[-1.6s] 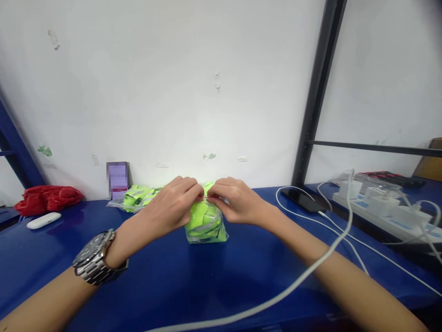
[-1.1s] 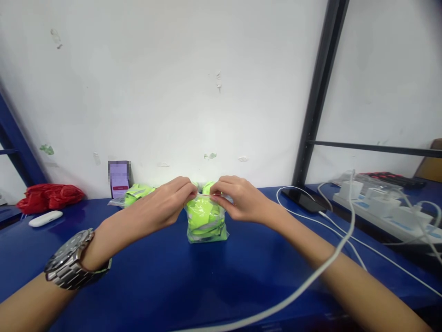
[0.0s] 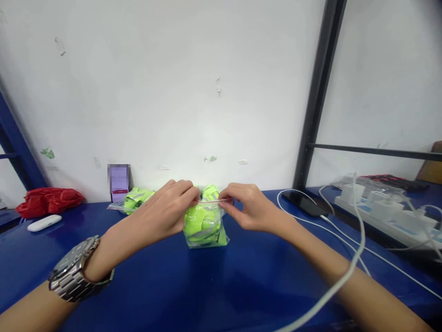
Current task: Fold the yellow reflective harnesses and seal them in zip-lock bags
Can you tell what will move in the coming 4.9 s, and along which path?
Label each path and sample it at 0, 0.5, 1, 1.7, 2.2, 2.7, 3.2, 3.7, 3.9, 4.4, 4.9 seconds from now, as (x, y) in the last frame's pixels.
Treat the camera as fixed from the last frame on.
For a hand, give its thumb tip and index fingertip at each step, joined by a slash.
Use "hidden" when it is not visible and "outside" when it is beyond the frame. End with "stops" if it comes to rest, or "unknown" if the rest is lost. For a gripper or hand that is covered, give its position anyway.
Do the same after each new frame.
zip-lock bag with folded yellow harness: (205, 224) (204, 230) (205, 230) (210, 223) (217, 223) (235, 194) stops
clear zip-lock bag: (135, 199) (135, 199) (135, 199) (135, 199) (135, 199) (135, 199) (131, 199) (176, 194) (204, 232) (203, 223) (205, 230)
yellow reflective harness with black buckle: (137, 198) (137, 198) (137, 198) (137, 198) (137, 198) (137, 198) (131, 199) (177, 196) (204, 237) (204, 229) (208, 229)
left hand: (184, 201)/(193, 207) (207, 203)/(209, 210) (195, 204)/(206, 209) (187, 201)/(180, 208) (186, 199)/(170, 208) (120, 213)/(132, 194) (119, 202)/(128, 191) (162, 187)/(162, 182) (194, 204)/(199, 199) (200, 195)/(195, 202) (216, 213)/(212, 222)
right hand: (224, 204)/(220, 205) (227, 204)/(223, 209) (228, 206)/(222, 212) (237, 200)/(235, 208) (216, 234)/(215, 214) (248, 206)/(234, 193) (245, 210)/(230, 190) (214, 215)/(215, 217) (207, 219)/(218, 226) (207, 222)/(217, 218) (212, 205)/(214, 222)

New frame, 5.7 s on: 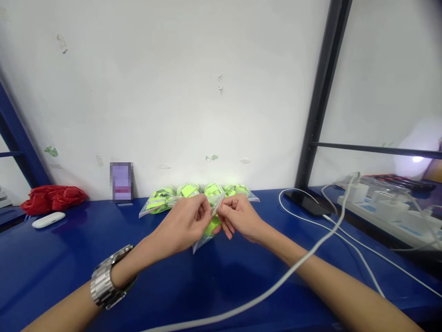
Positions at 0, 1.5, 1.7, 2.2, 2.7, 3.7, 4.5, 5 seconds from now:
clear zip-lock bag: (209, 226) (204, 214) (194, 218) (191, 217) (195, 210) (176, 181) stops
yellow reflective harness with black buckle: (211, 226) (197, 213) (190, 215) (187, 215) (190, 210) (225, 223) (224, 241) (209, 227)
left hand: (212, 212)/(208, 218) (187, 202)/(184, 205) (178, 202)/(171, 215) (177, 202)/(170, 209) (173, 198)/(172, 205) (155, 181)/(153, 183) (213, 213)/(205, 225) (197, 186)/(196, 196)
right hand: (215, 211)/(225, 222) (221, 207)/(229, 222) (216, 219)/(210, 227) (210, 219)/(207, 220) (215, 210)/(218, 213) (241, 195)/(242, 195) (248, 224)/(234, 226) (222, 210)/(222, 201)

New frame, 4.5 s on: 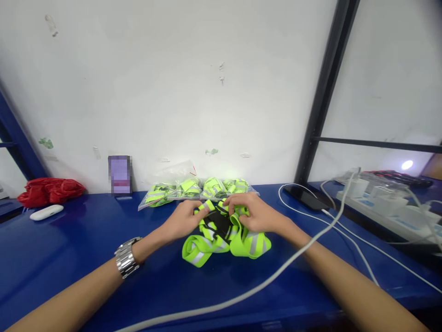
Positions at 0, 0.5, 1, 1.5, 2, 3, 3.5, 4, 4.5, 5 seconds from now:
yellow reflective harness with black buckle: (224, 233) (211, 219) (225, 192) (219, 128) (224, 191) (214, 203) stops
left hand: (213, 207)/(204, 218) (197, 179)/(196, 189) (216, 195)/(206, 163) (241, 181)/(241, 177) unknown
right hand: (248, 217)/(234, 219) (222, 203)/(223, 194) (231, 153)/(233, 154) (209, 71)/(213, 86) (227, 193)/(236, 201) (220, 228)/(215, 215) (222, 227)/(216, 219) (224, 229)/(224, 230) (222, 229)/(219, 227) (223, 241)/(214, 207)

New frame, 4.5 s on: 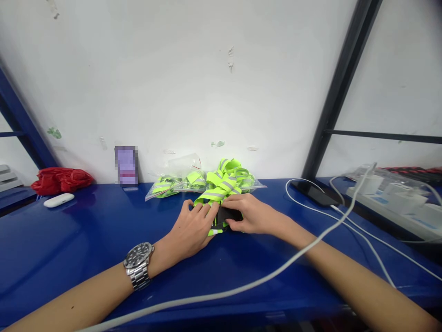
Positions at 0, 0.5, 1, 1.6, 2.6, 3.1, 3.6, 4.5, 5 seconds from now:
yellow reflective harness with black buckle: (221, 194) (220, 195) (221, 193) (220, 197) (225, 187) (229, 185) (230, 171) (231, 180) (225, 192)
left hand: (212, 227)/(219, 206) (207, 224)/(213, 206) (192, 221)/(200, 201) (195, 223)/(206, 207) (228, 214)/(230, 205) (219, 167)/(221, 170) (222, 146)/(222, 148) (220, 180)/(220, 176) (195, 210)/(194, 219)
right hand: (229, 221)/(226, 218) (230, 232)/(221, 199) (241, 221)/(234, 200) (232, 231)/(224, 205) (237, 210)/(232, 193) (234, 203)/(232, 191) (216, 208)/(210, 189) (242, 167)/(243, 166) (237, 196)/(242, 191)

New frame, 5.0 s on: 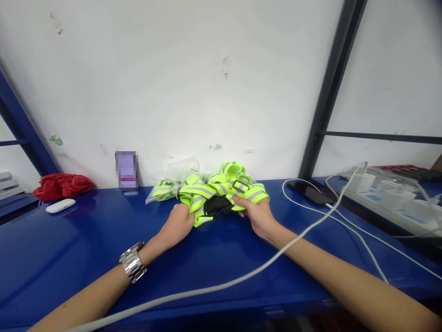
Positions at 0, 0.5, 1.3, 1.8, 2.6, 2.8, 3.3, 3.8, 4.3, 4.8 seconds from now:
yellow reflective harness with black buckle: (222, 194) (227, 199) (228, 200) (229, 196) (208, 197) (209, 198) (209, 197) (209, 198) (209, 202) (207, 204)
left hand: (194, 211)/(193, 220) (198, 221)/(200, 227) (225, 238)/(217, 241) (224, 233)/(216, 238) (221, 236)/(219, 239) (218, 232)/(213, 241) (219, 231)/(216, 233) (215, 233)/(217, 238) (212, 234)/(219, 229) (212, 242)/(217, 221)
right hand: (233, 197)/(238, 192) (237, 225)/(230, 224) (235, 226)/(227, 224) (227, 221)/(224, 218) (214, 221)/(218, 221) (216, 219)/(222, 224) (218, 222)/(224, 220) (219, 232)/(218, 221) (218, 234)/(226, 231) (218, 238)/(218, 220)

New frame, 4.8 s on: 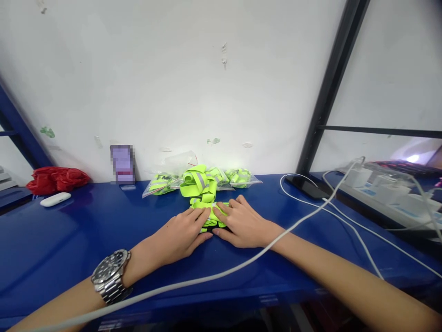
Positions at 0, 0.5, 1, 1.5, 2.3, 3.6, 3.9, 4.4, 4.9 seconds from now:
left hand: (210, 235)/(214, 215) (204, 224)/(205, 219) (197, 215)/(201, 219) (197, 216)/(197, 221) (198, 228)/(199, 220) (199, 228)/(207, 209) (203, 229)/(208, 219) (198, 221)/(195, 229) (197, 224)/(194, 227)
right hand: (215, 231)/(215, 214) (214, 219)/(216, 217) (206, 212)/(216, 221) (205, 212)/(213, 214) (213, 229)/(210, 217) (210, 212)/(223, 219) (213, 207)/(215, 211) (212, 233)/(212, 222) (210, 222)/(204, 213)

